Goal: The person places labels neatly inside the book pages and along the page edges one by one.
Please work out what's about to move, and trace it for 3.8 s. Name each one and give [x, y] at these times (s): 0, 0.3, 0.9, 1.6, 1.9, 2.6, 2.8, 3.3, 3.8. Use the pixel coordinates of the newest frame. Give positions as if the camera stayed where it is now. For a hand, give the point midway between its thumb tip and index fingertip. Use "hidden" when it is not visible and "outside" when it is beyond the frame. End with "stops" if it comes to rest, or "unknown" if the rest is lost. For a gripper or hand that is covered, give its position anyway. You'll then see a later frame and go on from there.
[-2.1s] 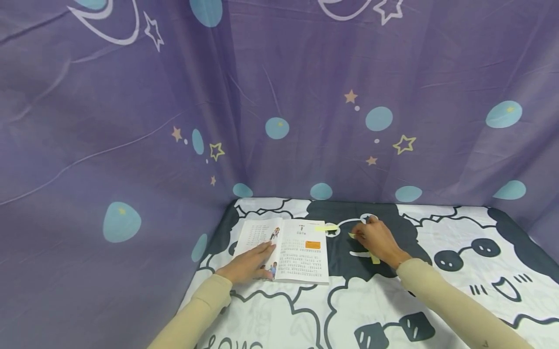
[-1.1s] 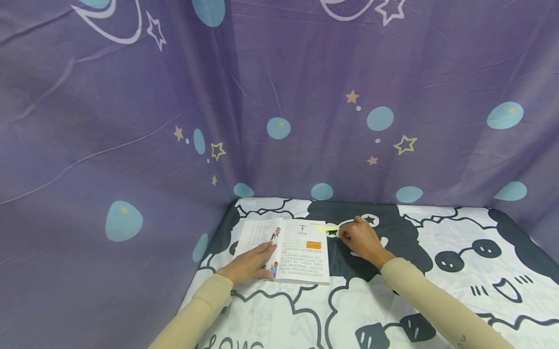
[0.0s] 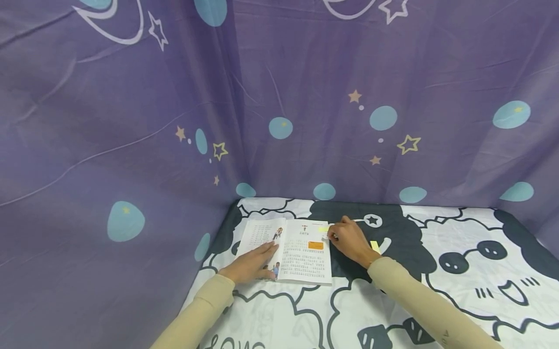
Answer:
right hand: [323, 237] [320, 238] [319, 239] [316, 241] [319, 245] [319, 242] [323, 240] [342, 238] [359, 242]

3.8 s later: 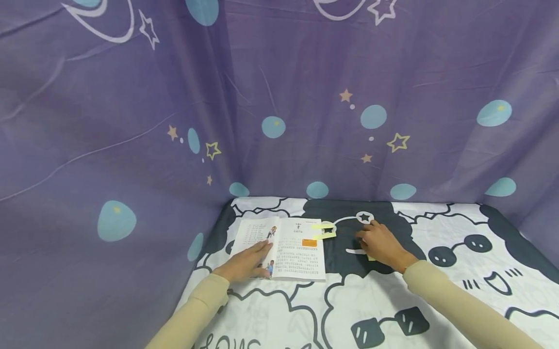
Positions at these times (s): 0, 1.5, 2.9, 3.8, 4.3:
right hand: [352, 239] [363, 257] [359, 244] [359, 240] [360, 239]

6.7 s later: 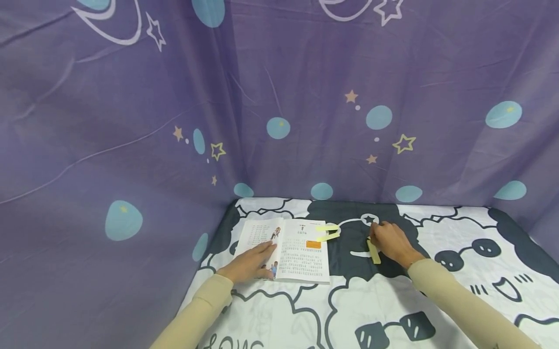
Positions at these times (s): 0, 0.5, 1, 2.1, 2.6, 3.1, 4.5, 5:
yellow sticky label strip: [370, 239] [369, 237] [367, 237] [358, 239] [350, 241] [342, 241] [320, 248] [319, 249]
right hand: [368, 237] [365, 237] [364, 238] [357, 241] [349, 242] [340, 241] [317, 249] [315, 250]

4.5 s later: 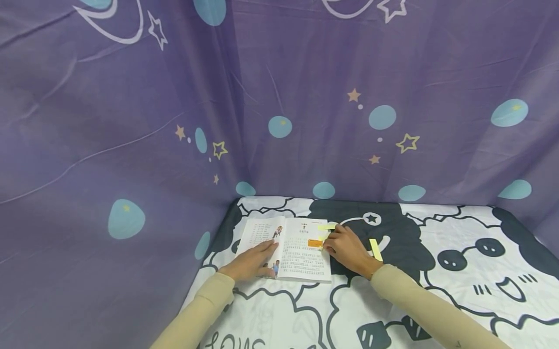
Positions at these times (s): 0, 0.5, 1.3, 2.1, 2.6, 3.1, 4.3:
right hand: [319, 248] [317, 249] [318, 253] [322, 249] [346, 246] [364, 249] [371, 258]

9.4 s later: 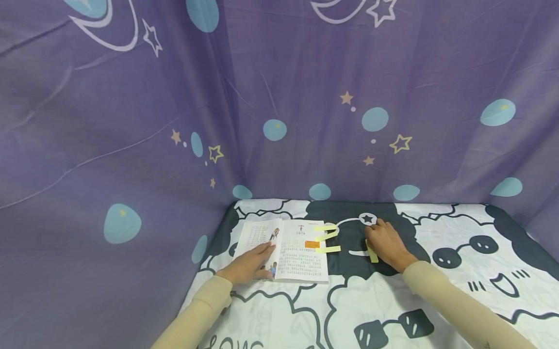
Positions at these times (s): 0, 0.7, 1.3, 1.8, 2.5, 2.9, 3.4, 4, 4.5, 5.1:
yellow sticky label strip: hidden [369, 241] [367, 238] [363, 239] [353, 239] [344, 243] [334, 247] [323, 256] [318, 260] [319, 261]
right hand: [364, 237] [366, 237] [364, 236] [358, 238] [350, 239] [341, 244] [330, 250] [320, 257] [316, 260] [314, 263]

